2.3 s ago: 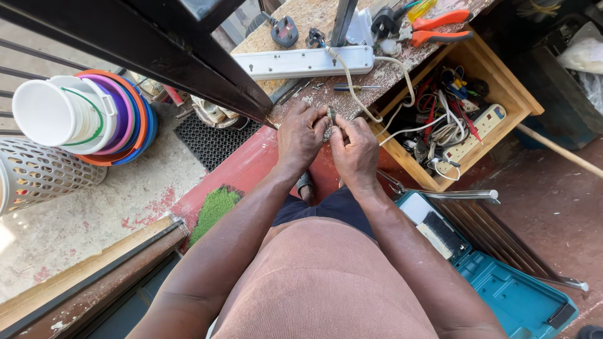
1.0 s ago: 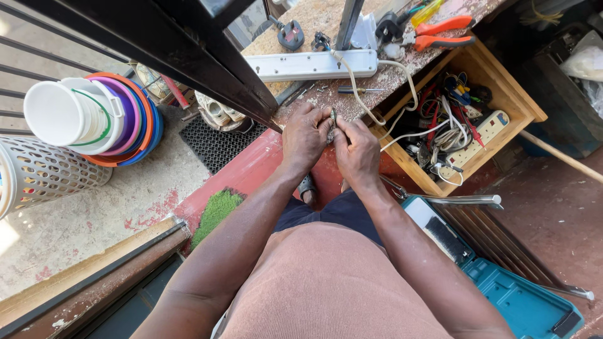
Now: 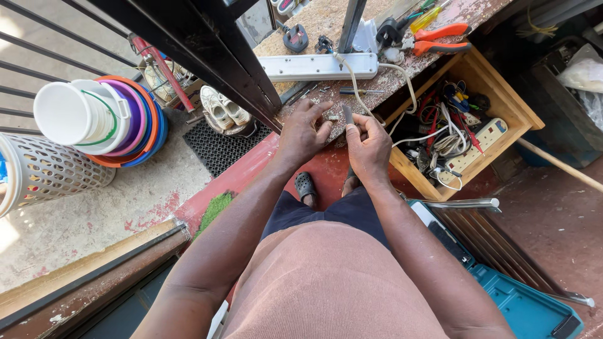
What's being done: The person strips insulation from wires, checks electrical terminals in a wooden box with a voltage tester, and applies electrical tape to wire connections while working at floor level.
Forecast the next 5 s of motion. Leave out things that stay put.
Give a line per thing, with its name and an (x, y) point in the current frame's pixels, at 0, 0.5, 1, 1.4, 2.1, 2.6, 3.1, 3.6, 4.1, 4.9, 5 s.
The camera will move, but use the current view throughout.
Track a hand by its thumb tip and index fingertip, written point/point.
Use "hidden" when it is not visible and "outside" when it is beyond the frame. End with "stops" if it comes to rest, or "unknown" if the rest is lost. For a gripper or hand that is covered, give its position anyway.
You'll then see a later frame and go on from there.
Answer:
flat metal knife blade: (348, 115) (342, 117) (341, 118) (341, 118) (340, 114) (347, 110) (342, 108) (340, 109) (355, 111) (332, 124) (334, 129)
left hand: (331, 125)/(331, 106) (331, 126)/(325, 107) (330, 121)/(327, 109) (332, 119)/(329, 112) (335, 120)/(330, 115) (335, 119)/(331, 112) (335, 118)/(332, 109) (334, 120)/(331, 111) (332, 123)/(328, 114) (319, 129)/(325, 121) (319, 129)/(326, 120)
right hand: (349, 126)/(352, 118) (342, 128)/(345, 118) (341, 128)/(342, 120) (341, 130)/(341, 121) (341, 128)/(342, 119) (347, 126)/(349, 117) (340, 125)/(341, 117) (339, 124)/(341, 116) (352, 123)/(356, 114) (340, 125)/(341, 118) (336, 130)/(339, 122)

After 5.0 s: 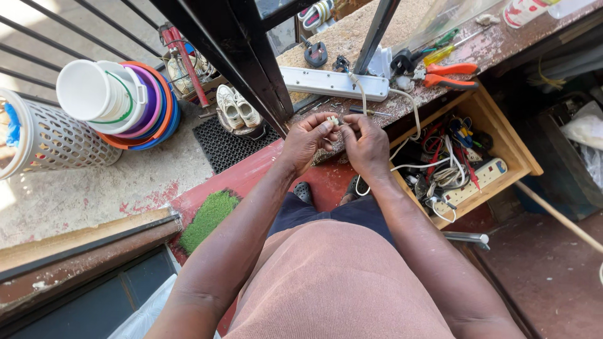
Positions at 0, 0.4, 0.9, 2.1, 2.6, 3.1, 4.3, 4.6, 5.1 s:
small white terminal connector: (334, 121) (328, 130) (332, 131) (342, 131) (344, 129) (338, 128) (337, 124) stops
flat metal knife blade: (345, 118) (347, 130) (350, 144) stops
small blue-handled screwdriver: (367, 110) (367, 110) (367, 110) (378, 104) (376, 108) (368, 115) (362, 111) (364, 113) (369, 110)
left hand: (328, 124)/(335, 117) (322, 130)/(331, 123) (324, 129)/(335, 126) (336, 131)/(349, 124) (338, 130)/(348, 122) (334, 128)/(347, 122) (337, 124)/(348, 122) (337, 124)/(347, 121) (338, 120)/(349, 118)
right hand: (344, 127)/(347, 120) (338, 137)/(339, 129) (397, 126)/(398, 118) (385, 122)/(398, 88) (374, 124)/(388, 109) (366, 129)/(367, 125) (369, 117)/(373, 119) (365, 126)/(369, 123) (367, 124)/(375, 113)

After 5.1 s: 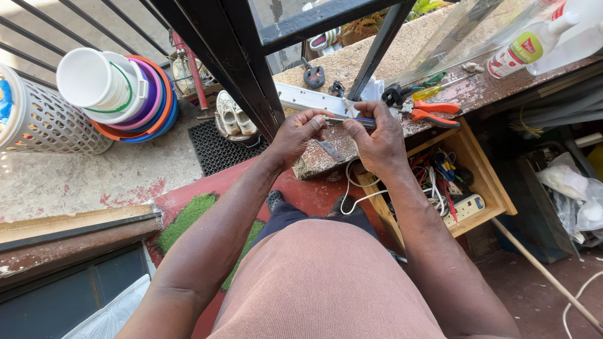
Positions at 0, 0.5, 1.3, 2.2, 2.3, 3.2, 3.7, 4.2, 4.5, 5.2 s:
small white terminal connector: (324, 119) (332, 122) (335, 123) (314, 115) (314, 115) (394, 184) (460, 311) (478, 326) (474, 327) (481, 328)
small blue-handled screwdriver: (354, 121) (362, 123) (364, 121) (362, 121) (347, 137) (373, 135) stops
left hand: (323, 117)/(333, 117) (332, 127)/(341, 119) (334, 129)/(343, 121) (313, 114)/(323, 111) (312, 116)/(322, 112) (395, 182)/(400, 185) (462, 309)/(460, 313) (481, 324)/(478, 327) (477, 326)/(473, 328) (484, 327)/(479, 330)
right hand: (347, 120)/(356, 112) (368, 121)/(367, 117) (371, 120)/(370, 107) (362, 122)/(363, 118) (350, 139)/(352, 134) (417, 217)/(420, 206) (426, 337)/(430, 335) outside outside outside

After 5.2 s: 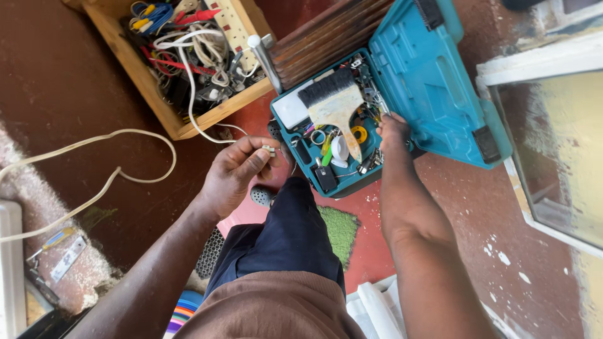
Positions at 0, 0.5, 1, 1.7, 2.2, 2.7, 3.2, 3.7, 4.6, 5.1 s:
small white terminal connector: (269, 151) (230, 151) outside outside outside outside outside outside outside outside
clear voltage tester screwdriver: (381, 104) (307, 138) outside outside outside outside outside outside outside outside
left hand: (264, 150)/(277, 146) (225, 150)/(235, 147) outside outside outside outside outside outside outside outside
right hand: (385, 110)/(387, 110) (326, 147)/(333, 140) outside outside outside outside outside outside outside outside

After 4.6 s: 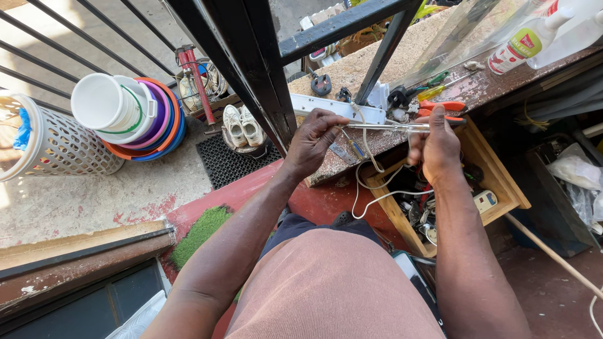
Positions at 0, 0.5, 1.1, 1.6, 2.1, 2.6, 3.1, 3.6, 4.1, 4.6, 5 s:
small white terminal connector: (342, 125) (337, 136) (330, 133) stops
clear voltage tester screwdriver: (398, 127) (385, 134) (380, 136) (376, 136) (377, 136) (379, 136) (379, 137) (403, 119) (379, 136) (373, 137) (366, 139)
left hand: (340, 131)/(348, 124) (337, 141)/(339, 135) (331, 135)/(332, 130) (327, 134)/(328, 127) (330, 139)/(331, 131) (331, 134)/(332, 128) (331, 134)/(332, 128) (321, 129)/(329, 128) stops
right hand: (436, 112)/(421, 122) (407, 127)/(416, 125) (414, 125)/(404, 134) (403, 136)/(400, 132) (405, 135)/(406, 127) (405, 135)/(406, 129) (406, 130)/(404, 128) (431, 116)/(432, 112) (404, 136)/(407, 131) (393, 138)/(396, 131) (376, 142)/(381, 133)

